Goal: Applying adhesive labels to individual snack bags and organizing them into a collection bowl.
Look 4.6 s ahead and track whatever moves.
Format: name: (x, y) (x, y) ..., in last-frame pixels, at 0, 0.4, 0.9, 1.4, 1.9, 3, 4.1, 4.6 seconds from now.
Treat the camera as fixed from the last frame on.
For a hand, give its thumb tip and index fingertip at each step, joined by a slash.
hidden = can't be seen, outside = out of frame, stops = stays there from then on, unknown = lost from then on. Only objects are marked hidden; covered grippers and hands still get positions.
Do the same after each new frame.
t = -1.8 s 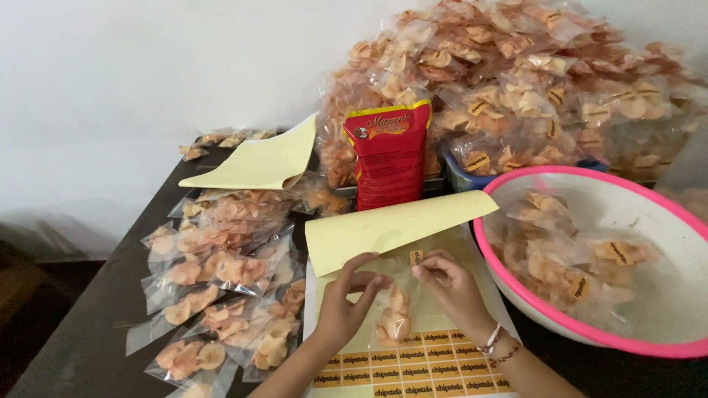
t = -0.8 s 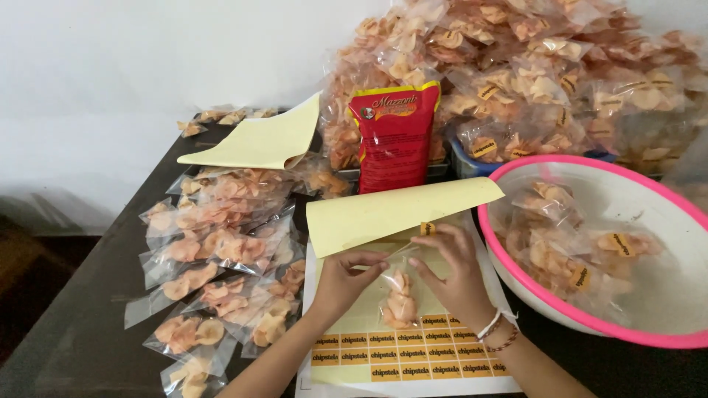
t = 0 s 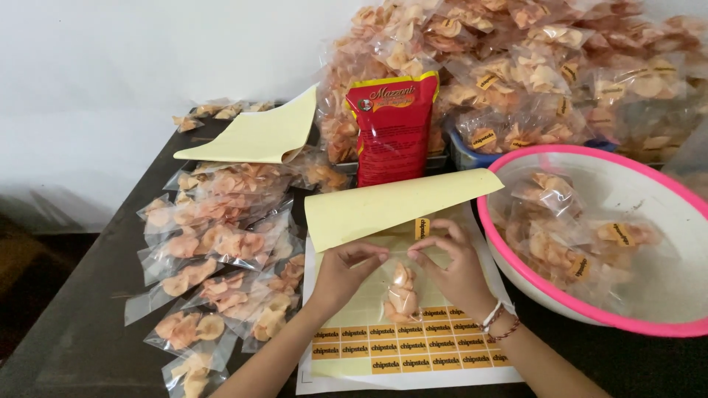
small clear bag of chips: (402, 292) (400, 293) (376, 280) (394, 276) (390, 261) (389, 274) (386, 292) (379, 285)
orange chipstela label sticker: (421, 228) (422, 228) (432, 222) (418, 234) (409, 235) (401, 257) (399, 269) (418, 263)
left hand: (388, 260)/(389, 250) (386, 259)/(388, 251) (367, 245)/(371, 237) (379, 250)/(361, 224) (407, 275)/(400, 250) (374, 253)/(381, 252) (382, 252)/(383, 272) (374, 247)/(384, 260)
right hand: (412, 251)/(415, 252) (412, 252)/(416, 251) (423, 240)/(427, 241) (411, 251)/(414, 250) (406, 268)/(396, 258) (412, 262)/(405, 241) (405, 271)/(403, 248) (424, 266)/(428, 241)

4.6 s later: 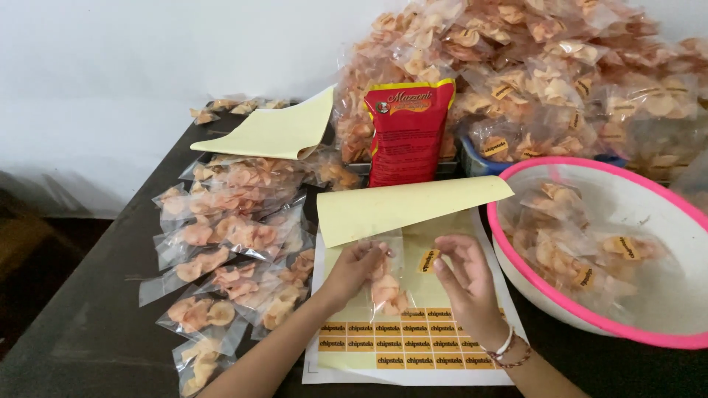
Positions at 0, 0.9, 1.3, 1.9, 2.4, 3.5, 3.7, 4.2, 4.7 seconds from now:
small clear bag of chips: (386, 282) (413, 284) (415, 280) (415, 280) (414, 280) (412, 279) stops
orange chipstela label sticker: (427, 261) (414, 264) (416, 265) (417, 266) (416, 266) (414, 269) (415, 267) (418, 267) (422, 267)
left hand: (383, 245)/(392, 258) (414, 281)/(417, 249) (416, 285)/(417, 245) (413, 282)/(412, 243) (413, 282)/(410, 244) (413, 283)/(411, 243) (407, 276)/(411, 242) (409, 279)/(417, 242) (410, 283)/(426, 263)
right hand: (433, 264)/(438, 240) (419, 262)/(411, 252) (411, 270)/(412, 260) (411, 269)/(412, 258) (409, 269)/(411, 259) (410, 270)/(410, 262) (410, 269)/(410, 259) (408, 269)/(411, 253) (406, 266)/(413, 252)

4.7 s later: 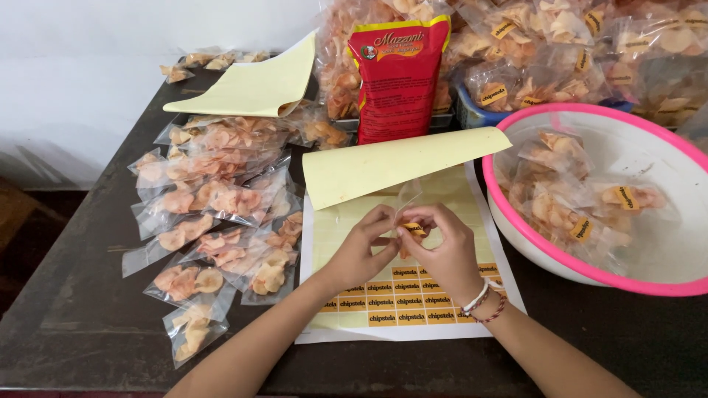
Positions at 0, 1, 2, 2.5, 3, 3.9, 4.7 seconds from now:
left hand: (402, 245)/(418, 223) (401, 227)/(406, 206) (402, 232)/(404, 208) stops
right hand: (397, 228)/(405, 213) (404, 228)/(408, 206) (407, 224)/(409, 204) (406, 224)/(413, 204) (409, 222)/(418, 205) (411, 226)/(416, 201) (415, 223)/(421, 199)

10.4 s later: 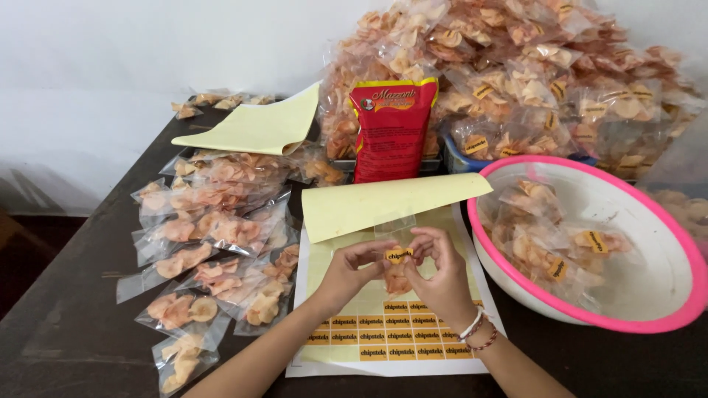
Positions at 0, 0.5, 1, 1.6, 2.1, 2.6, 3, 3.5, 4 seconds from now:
small clear bag of chips: (397, 268) (398, 268) (399, 268) (399, 266) (397, 265) (394, 266) (391, 265) (401, 247) (485, 168)
orange chipstela label sticker: (399, 255) (399, 254) (399, 257) (396, 252) (395, 250) (391, 252) (390, 252) (409, 229) (508, 169)
left hand: (393, 264)/(398, 240) (394, 263)/(398, 241) (394, 265)/(398, 241) (388, 259)/(395, 239) (388, 255)/(394, 236) (394, 254)/(393, 240) (391, 252)/(390, 238) (365, 230)/(381, 230) (352, 236)/(371, 235)
right hand: (408, 260)/(414, 231) (409, 258)/(417, 230) (411, 255)/(419, 231) (415, 245)/(427, 223) (402, 251)/(396, 240) (402, 254)/(396, 242) (400, 258)/(394, 241) (423, 242)/(449, 216) (482, 217)/(529, 185)

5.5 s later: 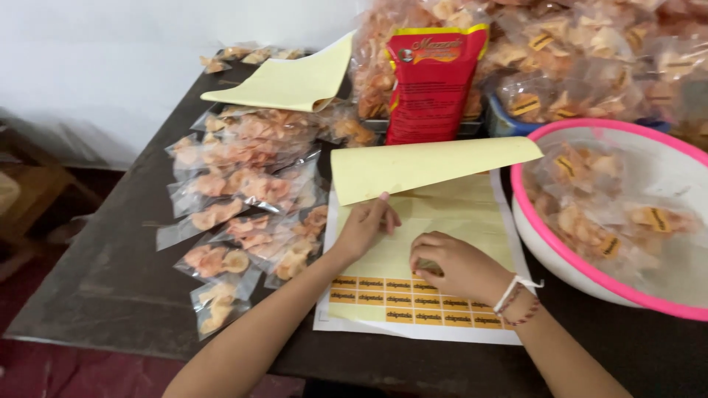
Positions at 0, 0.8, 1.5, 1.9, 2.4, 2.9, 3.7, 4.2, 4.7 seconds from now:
left hand: (387, 193)/(395, 233) (416, 234)/(401, 247) (418, 237)/(406, 246) (417, 239)/(404, 247) (418, 240)/(403, 248) (418, 240)/(403, 248) (417, 241)/(403, 249) (418, 229)/(401, 240) (418, 235)/(401, 249)

